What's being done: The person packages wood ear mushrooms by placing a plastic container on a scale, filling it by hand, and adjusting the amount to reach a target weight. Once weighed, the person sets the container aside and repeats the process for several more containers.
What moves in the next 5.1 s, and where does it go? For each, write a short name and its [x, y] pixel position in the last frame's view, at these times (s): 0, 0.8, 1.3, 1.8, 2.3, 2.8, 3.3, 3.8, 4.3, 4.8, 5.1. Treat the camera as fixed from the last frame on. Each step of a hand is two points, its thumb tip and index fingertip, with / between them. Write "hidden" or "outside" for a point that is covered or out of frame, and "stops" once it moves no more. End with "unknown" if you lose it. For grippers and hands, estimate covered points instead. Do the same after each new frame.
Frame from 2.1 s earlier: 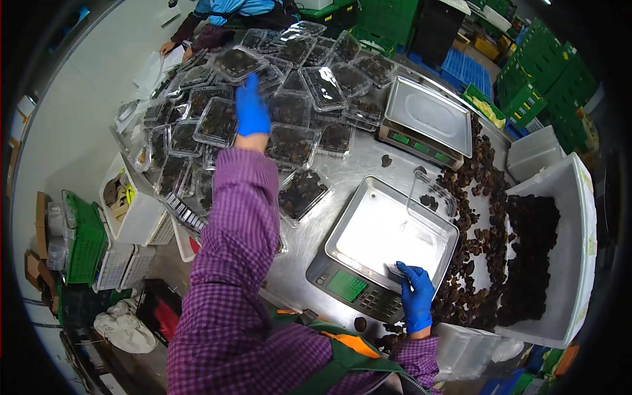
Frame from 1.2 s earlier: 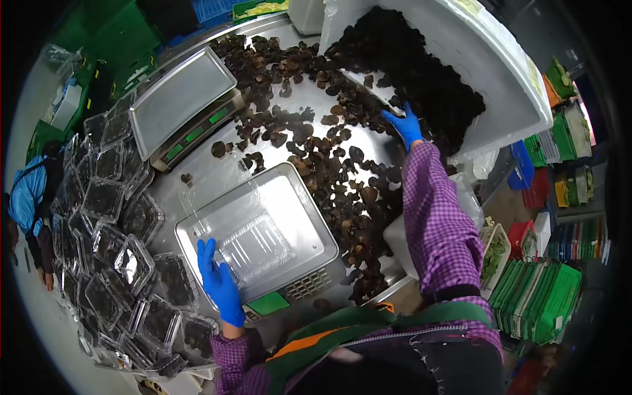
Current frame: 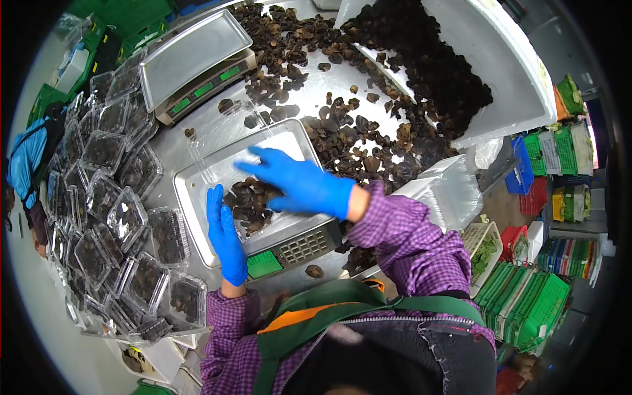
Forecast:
clear plastic clamshell container: [247, 186] [247, 186] [247, 186] [247, 186] [247, 186] [247, 186] [247, 186] [247, 186] [242, 181] [248, 205] [255, 199]
handful of wood ear mushrooms: hidden [345, 136] [253, 204] [257, 201] hidden hidden hidden hidden hidden hidden hidden
handful of wood ear mushrooms: hidden hidden hidden [319, 136] [372, 171] hidden hidden hidden hidden hidden hidden
handful of wood ear mushrooms: hidden hidden hidden hidden hidden [261, 188] [316, 165] hidden hidden hidden hidden
left hand: [224, 209]/[217, 190] [226, 207]/[220, 190] [268, 223]/[221, 190] [231, 226]/[205, 204] [230, 233]/[196, 209] [250, 226]/[208, 198] [210, 226]/[188, 209] [198, 197]/[181, 182] [197, 176]/[190, 165] [209, 209]/[190, 185] [236, 238]/[212, 209]
right hand: [276, 195]/[246, 159] [341, 147]/[341, 134] [266, 210]/[249, 189] [309, 148]/[300, 131] [363, 178]/[367, 162] [272, 193]/[257, 174] [324, 162]/[314, 153] [353, 175]/[346, 168] [256, 170]/[252, 153] [326, 162]/[325, 147] [303, 193]/[300, 186]

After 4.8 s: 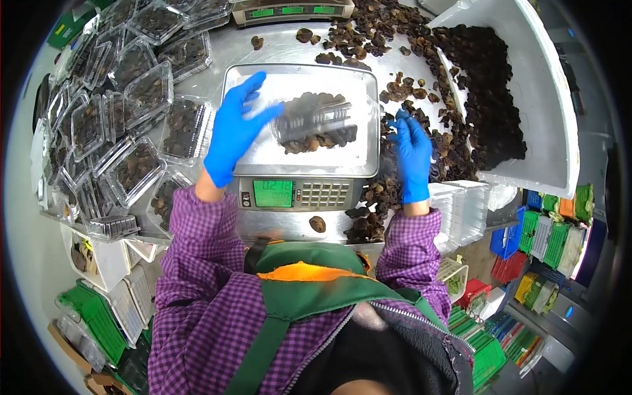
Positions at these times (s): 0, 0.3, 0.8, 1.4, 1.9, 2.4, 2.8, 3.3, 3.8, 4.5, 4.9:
clear plastic clamshell container: [314, 120] [312, 123] [313, 119] [313, 119] [286, 114] [46, 67] hidden hidden hidden hidden hidden
clear plastic clamshell container: hidden hidden hidden [445, 215] [451, 163] [377, 120] [284, 108] [296, 112] [297, 99] [305, 102] [305, 102]
handful of wood ear mushrooms: hidden hidden hidden hidden hidden hidden hidden hidden hidden [445, 95] [310, 115]
left hand: [270, 106]/[259, 76] [273, 152]/[260, 113] [259, 155]/[244, 125] [260, 115]/[249, 90] [255, 103]/[261, 95] [53, 70]/[61, 62] [272, 111]/[239, 64] [243, 118]/[226, 88] [242, 110]/[232, 90] [263, 133]/[250, 103] [271, 115]/[270, 93]
right hand: [395, 122]/[396, 111] [357, 140]/[355, 133] [400, 178]/[410, 161] [435, 219]/[443, 216] [428, 204]/[433, 198] [373, 179]/[370, 168] [304, 173]/[285, 153] [472, 124]/[491, 115] [496, 109]/[503, 120] [429, 106]/[425, 90] [313, 126]/[299, 105]

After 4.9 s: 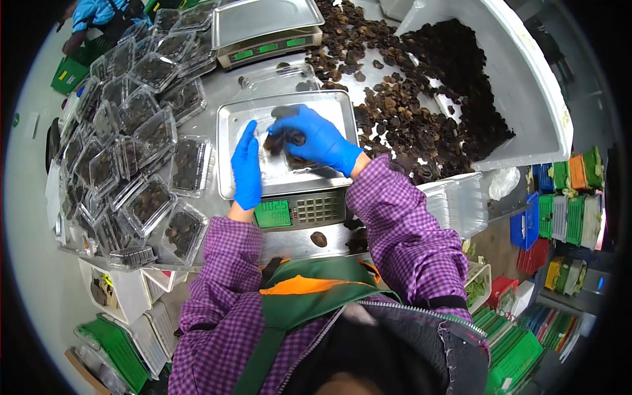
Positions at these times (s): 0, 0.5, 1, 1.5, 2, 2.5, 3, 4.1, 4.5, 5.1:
wood ear mushroom piece: hidden hidden hidden hidden hidden [259, 137] [248, 149] [445, 227] [452, 231] [455, 226]
small mushroom scrap: hidden hidden hidden hidden hidden hidden [259, 135] [521, 234] hidden hidden
left hand: [256, 142]/[254, 124] [222, 155]/[225, 142] [234, 153]/[231, 141] [261, 144]/[260, 133] [268, 143]/[261, 136] [264, 144]/[258, 136] [233, 152]/[240, 137] [448, 239]/[445, 211] [459, 238]/[450, 216] [461, 233]/[452, 212]
right hand: [292, 146]/[276, 130] [375, 129]/[376, 115] [371, 150]/[373, 138] [353, 137]/[355, 119] [338, 140]/[337, 119] [268, 135]/[248, 126] [266, 136]/[257, 120] [522, 237]/[525, 228] [513, 213]/[515, 209] [502, 206]/[502, 204]

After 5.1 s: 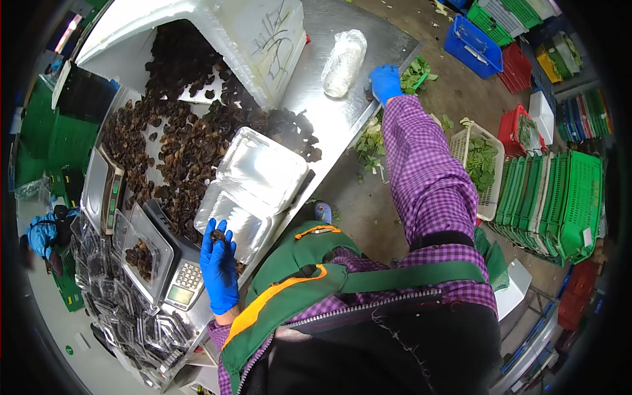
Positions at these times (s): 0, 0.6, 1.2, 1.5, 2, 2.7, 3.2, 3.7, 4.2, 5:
wood ear mushroom piece: [217, 236] [199, 240] [187, 257] [187, 255] [215, 222] hidden hidden hidden hidden hidden
left hand: [220, 241]/[213, 222] [206, 244]/[176, 228] [189, 263]/[173, 245] [188, 263]/[179, 243] [211, 234]/[216, 213] [246, 215]/[242, 193] [214, 262]/[213, 242] [178, 306]/[175, 294] [180, 302]/[181, 291] [132, 300]/[132, 290]
right hand: [370, 84]/[370, 82] [369, 90]/[366, 84] [350, 102]/[346, 96] [316, 117]/[311, 115] [249, 195]/[241, 185] [367, 81]/[367, 77] [232, 101]/[230, 97] [183, 201]/[182, 198] [141, 222]/[139, 217] [158, 202]/[148, 195]

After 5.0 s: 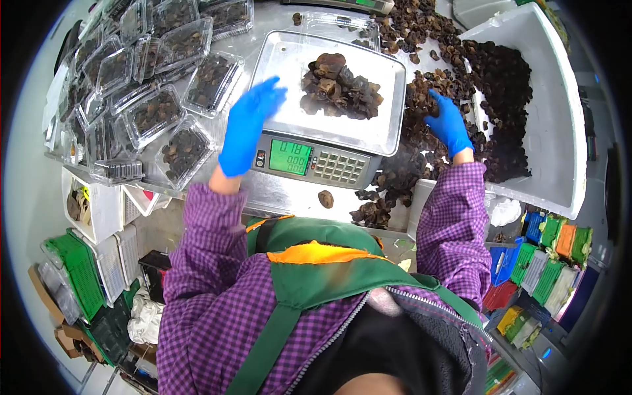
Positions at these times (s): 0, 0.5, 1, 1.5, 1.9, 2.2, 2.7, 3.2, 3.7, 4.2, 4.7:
clear plastic clamshell container: [341, 72] [346, 88] [338, 88] [341, 88] [341, 88] [336, 85] outside hidden hidden hidden hidden
clear plastic clamshell container: hidden hidden hidden hidden [452, 212] [470, 215] [450, 147] [332, 86] [338, 83] [335, 78] [335, 78]
handful of wood ear mushrooms: [340, 88] [340, 88] [338, 86] [341, 86] [341, 86] [339, 90] outside hidden hidden hidden hidden
handful of wood ear mushrooms: hidden hidden hidden hidden hidden hidden hidden hidden hidden [445, 105] [335, 80]
left hand: [273, 93]/[277, 80] [315, 52]/[311, 38] [297, 106]/[296, 86] [250, 95]/[255, 81] [277, 71]/[283, 62] [326, 77]/[315, 76] [96, 5]/outside [298, 44]/[279, 16] [303, 90]/[295, 53] [305, 87]/[297, 58] [307, 90]/[323, 63]
right hand: [426, 112]/[428, 93] [401, 109]/[382, 113] [372, 122]/[370, 122] [431, 220]/[445, 208] [433, 224]/[438, 224] [475, 233]/[473, 230] [469, 199]/[471, 192] [362, 145]/[369, 98] [457, 113]/[474, 124] [437, 109]/[439, 101] [338, 105]/[328, 90]

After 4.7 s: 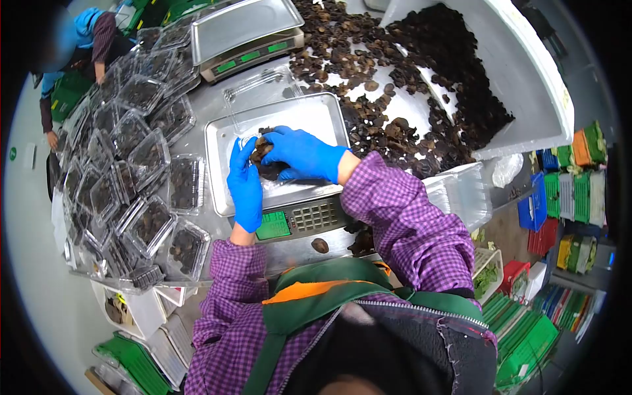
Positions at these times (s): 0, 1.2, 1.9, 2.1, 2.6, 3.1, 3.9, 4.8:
clear plastic clamshell container: [276, 140] [276, 140] [276, 140] [276, 140] [272, 141] [272, 119] [282, 141] [279, 154]
handful of wood ear mushrooms: [265, 153] [264, 180] hidden hidden hidden hidden hidden hidden
handful of wood ear mushrooms: hidden [275, 152] [272, 158] [272, 158] [277, 156] [271, 128] [285, 161] [286, 169]
left hand: [252, 169]/[251, 141] [282, 181]/[248, 146] [213, 183]/[203, 167] [219, 187]/[208, 171] [259, 180]/[252, 166] [251, 89]/[241, 67] [257, 116]/[255, 96] [211, 139]/[209, 125]
right hand: [281, 171]/[266, 162] [282, 169]/[264, 132] [373, 171]/[370, 167] [384, 161]/[379, 153] [320, 138]/[298, 122] [322, 117]/[308, 103] [289, 100]/[286, 74] [388, 176]/[384, 166]

